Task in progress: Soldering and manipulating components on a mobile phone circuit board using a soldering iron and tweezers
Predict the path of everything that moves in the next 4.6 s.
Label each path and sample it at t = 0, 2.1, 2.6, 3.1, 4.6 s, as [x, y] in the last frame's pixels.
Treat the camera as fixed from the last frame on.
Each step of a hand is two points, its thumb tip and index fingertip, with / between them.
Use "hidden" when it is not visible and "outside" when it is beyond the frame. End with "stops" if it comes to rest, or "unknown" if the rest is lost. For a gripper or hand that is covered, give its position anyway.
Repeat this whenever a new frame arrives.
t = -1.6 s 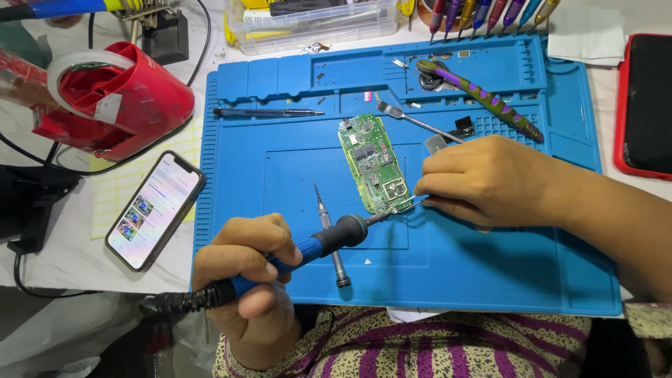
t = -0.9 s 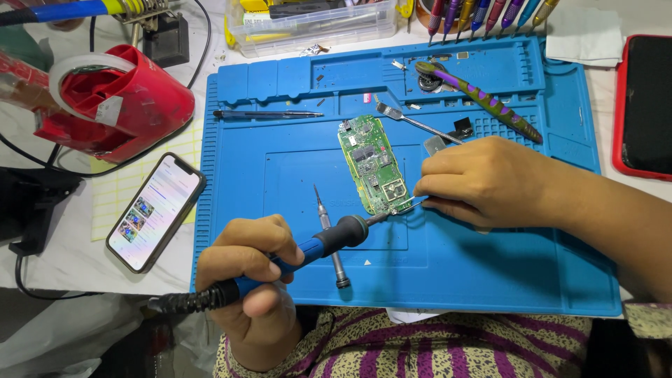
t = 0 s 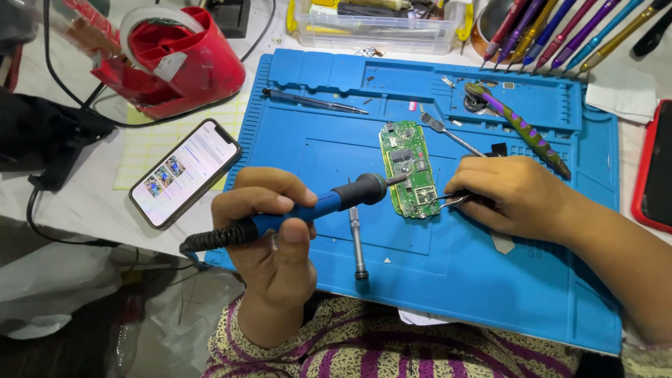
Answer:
blue and black soldering iron: [320, 206] [262, 207] [277, 204] [299, 201] [304, 199]
curved metal tweezers: [462, 197] hidden hidden hidden [456, 168]
left hand: [289, 220]/[278, 207] [231, 219]/[224, 229] unknown

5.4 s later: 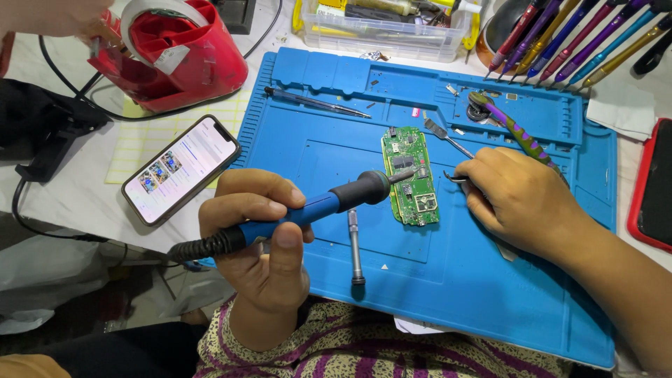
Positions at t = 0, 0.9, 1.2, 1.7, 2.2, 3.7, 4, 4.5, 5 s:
blue and black soldering iron: [317, 208] [309, 209] [315, 211] [333, 217] [348, 215] [369, 219] [372, 219] [372, 220] [361, 221]
curved metal tweezers: [462, 178] [461, 179] [461, 180] [466, 169] [454, 195] [447, 216] stops
left hand: [285, 223]/[271, 211] [268, 229]/[256, 216] [275, 229]/[264, 217] [294, 221]/[279, 210] [310, 215]/[292, 204] [339, 221]/[318, 210] [344, 220]/[322, 209] [342, 220]/[324, 210] [330, 221]/[314, 211]
right hand: [467, 186]/[460, 177] [467, 187]/[460, 178] [468, 188]/[460, 178] [462, 177]/[465, 166] [455, 199]/[458, 184] [458, 214]/[465, 216] [458, 215]/[462, 216] stops

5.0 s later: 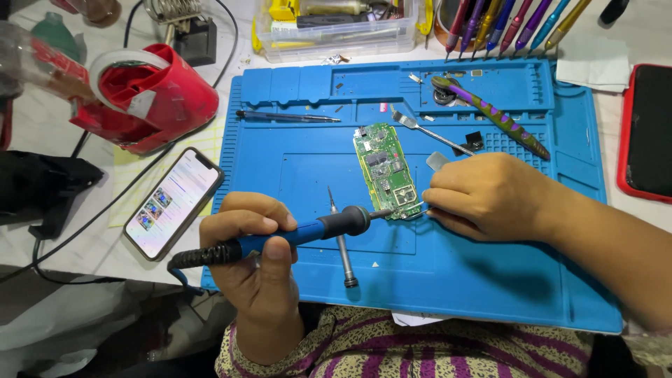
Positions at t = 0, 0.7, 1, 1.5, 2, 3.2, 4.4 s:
blue and black soldering iron: [309, 232] [280, 238] [291, 236] [298, 233] [297, 240] [314, 242] [305, 249]
curved metal tweezers: [422, 208] [424, 205] [423, 210] [424, 207] [428, 210] [475, 156] [527, 122]
left hand: [274, 238]/[265, 229] [237, 251]/[232, 240] [254, 247]/[247, 237] [266, 241]/[256, 235] [266, 247]/[259, 237] [267, 281]/[244, 255] [270, 280]/[257, 254]
right hand: [430, 209]/[439, 204] [435, 214]/[428, 194] [432, 218]/[428, 200] [429, 214]/[430, 199] [432, 220]/[428, 199] [487, 136]/[456, 154] [564, 90]/[519, 121]

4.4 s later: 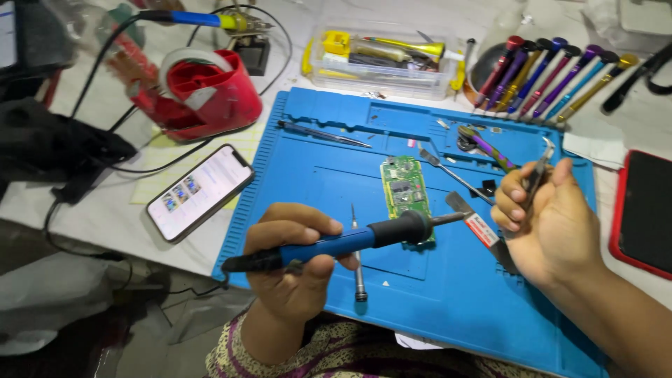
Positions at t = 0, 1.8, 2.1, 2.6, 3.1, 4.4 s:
blue and black soldering iron: [355, 240] [322, 257] [344, 243] [352, 236] [283, 242] [266, 241]
curved metal tweezers: [537, 175] hidden [535, 168] [532, 206] hidden hidden
left hand: [323, 261]/[310, 238] [314, 262]/[305, 247] [341, 251]/[335, 239] [341, 248]/[328, 238] [247, 188]/[244, 177] [247, 235]/[261, 267]
right hand: [570, 154]/[530, 173] [539, 166]/[531, 175] [535, 158]/[528, 171] [510, 242]/[520, 226] outside/[557, 345] outside/[595, 370]

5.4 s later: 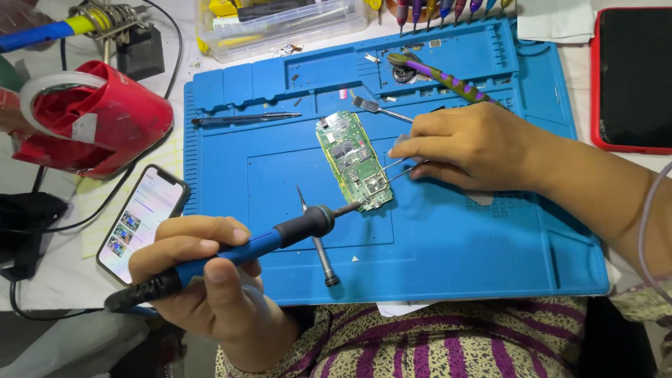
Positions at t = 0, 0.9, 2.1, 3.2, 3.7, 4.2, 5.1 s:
blue and black soldering iron: [265, 243] [278, 247] [280, 248] [281, 252] [282, 250] [274, 254] [271, 252]
curved metal tweezers: [407, 165] [404, 184] [417, 170] [496, 54] [494, 60] [427, 138] [408, 188]
left hand: [211, 260]/[203, 252] [232, 260]/[226, 252] [237, 269]/[223, 256] [236, 270]/[221, 259] [236, 270]/[222, 264] [224, 277]/[215, 265] [224, 269]/[217, 259]
right hand: [415, 174]/[395, 152] [412, 188]/[412, 179] [416, 184]/[418, 170] [519, 50]/[504, 56] [536, 27]/[511, 83] [417, 163]/[411, 118] [408, 199]/[404, 185]

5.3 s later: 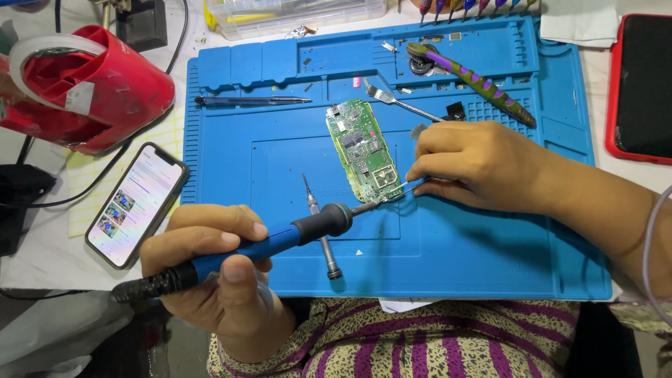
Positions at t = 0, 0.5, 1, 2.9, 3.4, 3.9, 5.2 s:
blue and black soldering iron: [279, 239] [285, 237] [289, 236] [302, 240] [274, 244] [262, 256] [271, 263]
curved metal tweezers: [415, 183] [416, 184] [417, 184] [498, 162] stops
left hand: [231, 255]/[221, 245] [240, 254]/[227, 243] [247, 253]/[235, 243] [248, 250]/[233, 241] [213, 258]/[208, 250] [209, 275]/[204, 264] [218, 287]/[208, 269]

